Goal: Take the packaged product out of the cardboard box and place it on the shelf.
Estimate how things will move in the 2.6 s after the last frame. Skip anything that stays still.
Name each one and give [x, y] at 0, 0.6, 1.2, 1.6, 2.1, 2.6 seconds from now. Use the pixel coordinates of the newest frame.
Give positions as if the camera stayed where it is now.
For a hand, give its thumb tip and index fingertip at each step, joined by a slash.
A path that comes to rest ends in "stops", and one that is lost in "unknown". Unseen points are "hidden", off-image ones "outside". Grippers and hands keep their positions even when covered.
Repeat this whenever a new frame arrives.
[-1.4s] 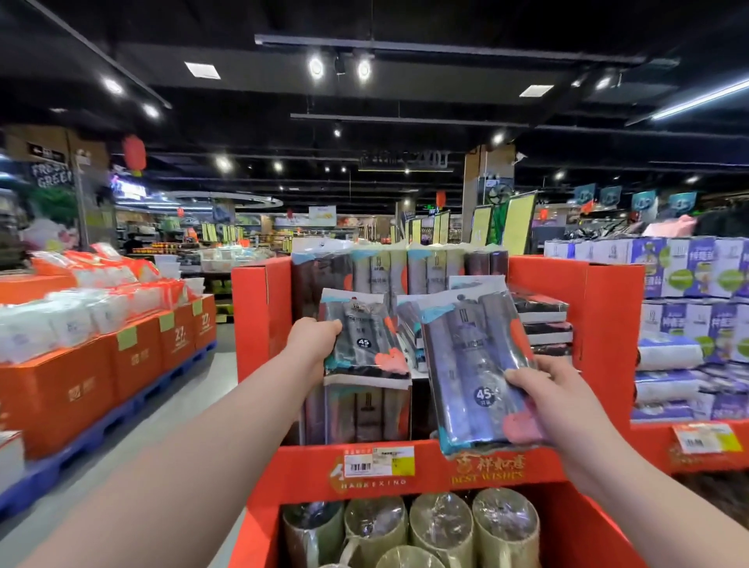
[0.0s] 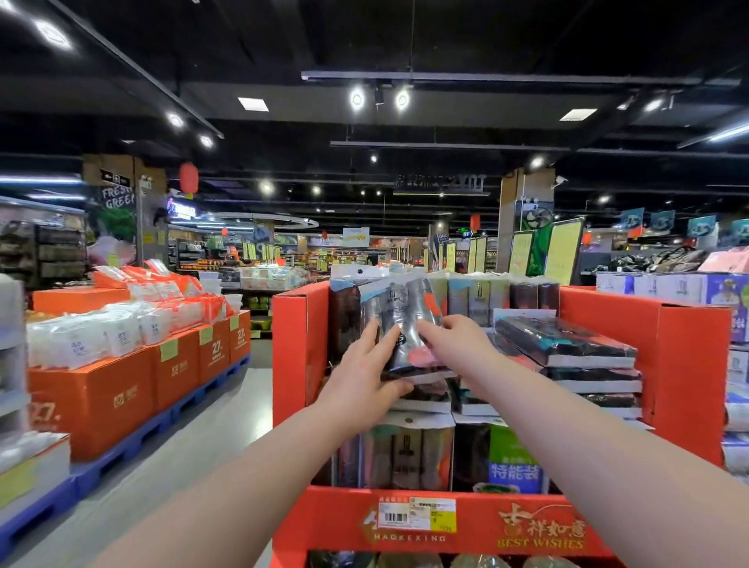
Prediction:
gray pack of trash bag rolls: [404, 327] [409, 355] [412, 353] stops
dark pack of trash bag rolls: [559, 338] [559, 338] [559, 338] [545, 336] [491, 338] [486, 334]
left hand: [411, 378]/[397, 317] [412, 388]/[409, 341] [411, 381]/[403, 333] [409, 385]/[404, 344] stops
right hand: [418, 320]/[428, 333] [425, 377]/[430, 362] [458, 371]/[447, 334] [524, 356]/[541, 343] [480, 351]/[462, 322] [480, 353]/[467, 326]

